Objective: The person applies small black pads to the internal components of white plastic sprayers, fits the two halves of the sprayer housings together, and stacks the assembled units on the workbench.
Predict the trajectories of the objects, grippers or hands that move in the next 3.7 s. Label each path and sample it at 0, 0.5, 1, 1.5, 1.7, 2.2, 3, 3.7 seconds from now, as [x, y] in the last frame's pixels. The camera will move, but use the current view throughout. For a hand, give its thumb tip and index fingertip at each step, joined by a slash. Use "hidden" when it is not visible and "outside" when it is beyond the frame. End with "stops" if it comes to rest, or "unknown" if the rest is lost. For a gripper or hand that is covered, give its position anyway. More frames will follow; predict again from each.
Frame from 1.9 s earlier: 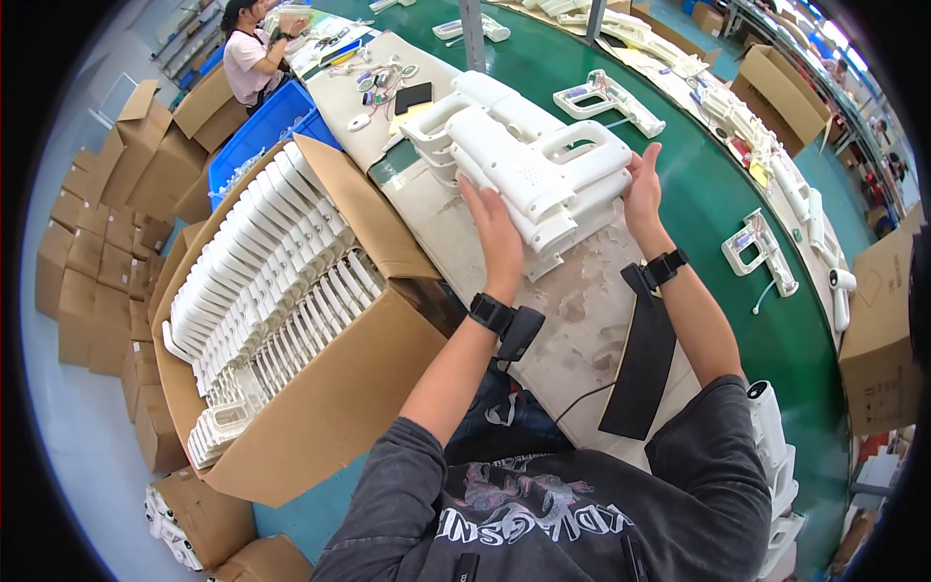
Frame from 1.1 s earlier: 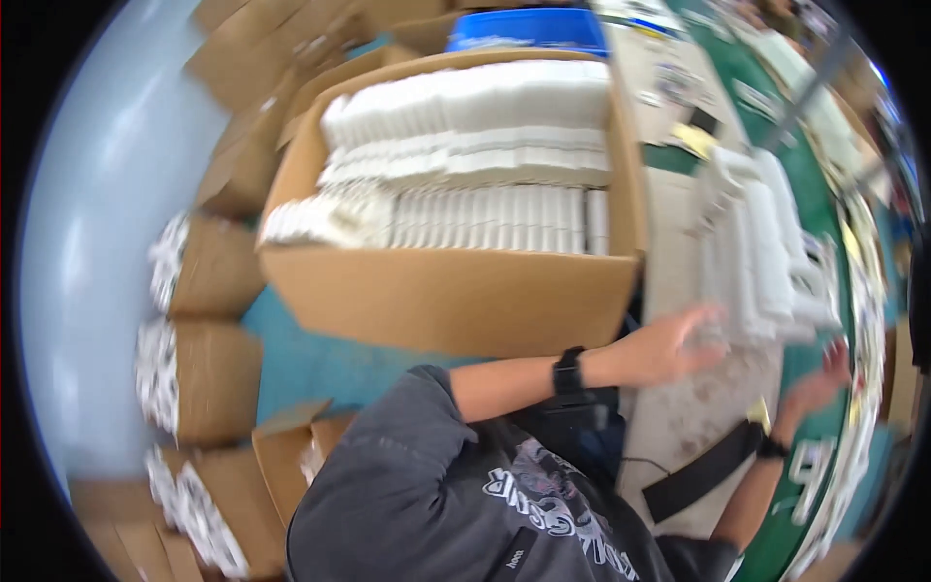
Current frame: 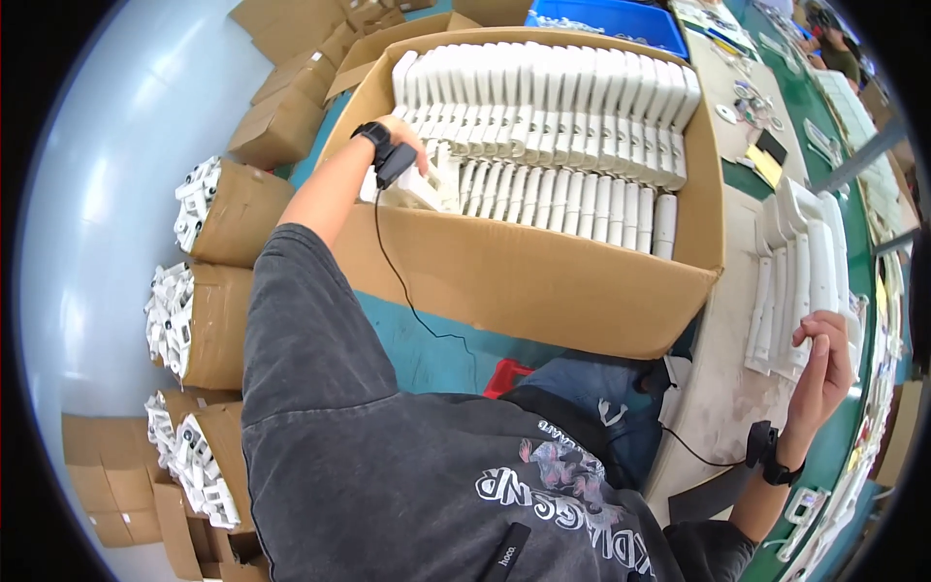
small nested bunch of white housing halves: [419, 180] [388, 133] [558, 69] [762, 483] [753, 483] [748, 470] [765, 425] [772, 408]
strip of black pads on yellow backing: [713, 495] [713, 495] [704, 495] [670, 553] [681, 542] stops
left hand: [423, 165]/[424, 167] [324, 105]/[347, 99] [410, 125]/[440, 98] [716, 448]/[728, 439] [711, 467]/[727, 460] [742, 440]/[738, 481] [718, 435]/[740, 365] [730, 406]/[748, 347]
right hand: [819, 337]/[806, 328] [852, 414]/[844, 403] [725, 454]/[754, 448] [719, 519]/[736, 517] [709, 528]/[730, 516] [738, 509]/[802, 452] [767, 450]/[783, 430] [752, 453]/[799, 425]

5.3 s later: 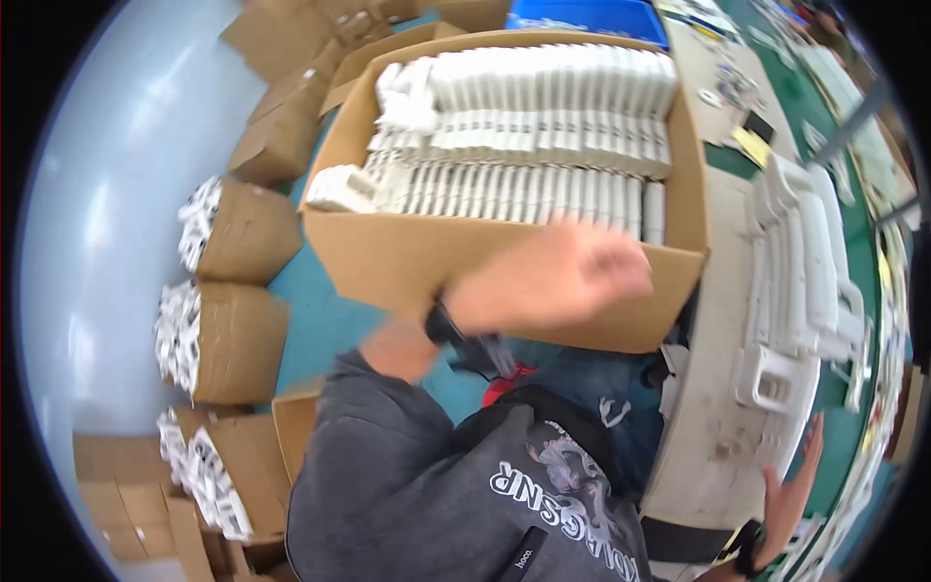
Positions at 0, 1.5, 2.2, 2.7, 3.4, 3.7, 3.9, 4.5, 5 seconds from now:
small nested bunch of white housing halves: [339, 189] [430, 127] [785, 508] [728, 461] [708, 395] [721, 392] [728, 394] [734, 400] [734, 405]
open sprayer half with motor and purple battery: [818, 525] [818, 525] [818, 525] [818, 525] [818, 525] [818, 525] [818, 525] [818, 525] [784, 560]
left hand: [638, 286]/[637, 267] [319, 270]/[339, 202] [720, 491]/[740, 485] [697, 399]/[708, 394] [702, 380]/[699, 324] [715, 391]/[711, 334] [716, 390]/[709, 332] [708, 392]/[709, 334] [682, 457]/[676, 456]
right hand: [769, 464]/[816, 419] [640, 447]/[697, 344] [697, 532]/[749, 497] [693, 529]/[722, 499] [712, 453]/[717, 439] [726, 443]/[730, 429] [727, 458]/[746, 427] [793, 425]/[789, 408] [775, 549]/[772, 562]

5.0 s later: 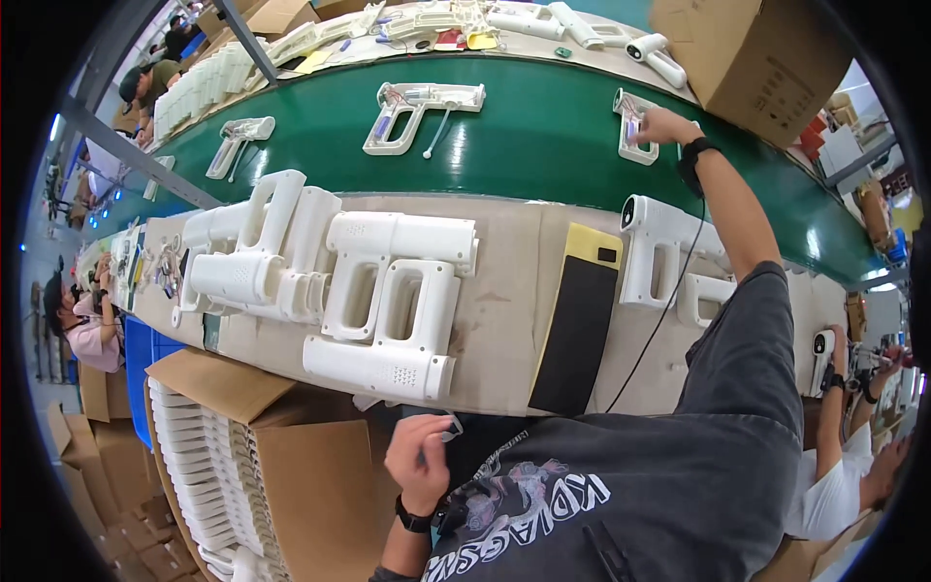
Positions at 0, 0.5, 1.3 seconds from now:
open sprayer half with motor and purple battery: [644, 124] [655, 121] [559, 314]
left hand: [434, 430]/[442, 424] [542, 365]/[548, 358] [557, 354]/[542, 314]
right hand: [631, 140]/[650, 134] [651, 157]/[654, 143] [591, 440]/[589, 431]

